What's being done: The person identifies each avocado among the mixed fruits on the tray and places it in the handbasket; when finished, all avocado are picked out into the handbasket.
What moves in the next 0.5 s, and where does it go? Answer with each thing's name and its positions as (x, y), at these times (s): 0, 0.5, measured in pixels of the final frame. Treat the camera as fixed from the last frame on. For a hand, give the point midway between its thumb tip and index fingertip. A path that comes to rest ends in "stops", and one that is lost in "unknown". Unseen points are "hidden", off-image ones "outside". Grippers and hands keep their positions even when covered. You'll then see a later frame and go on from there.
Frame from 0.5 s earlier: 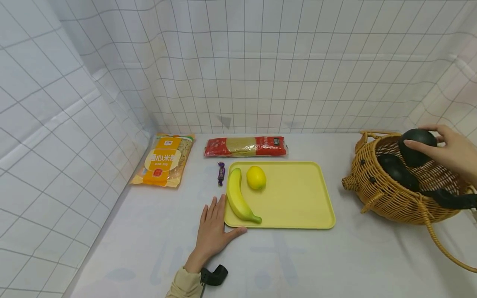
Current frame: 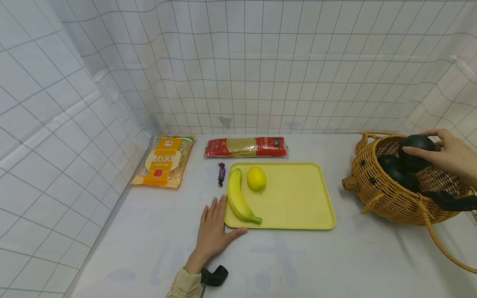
dark green avocado: (417, 153) (390, 150)

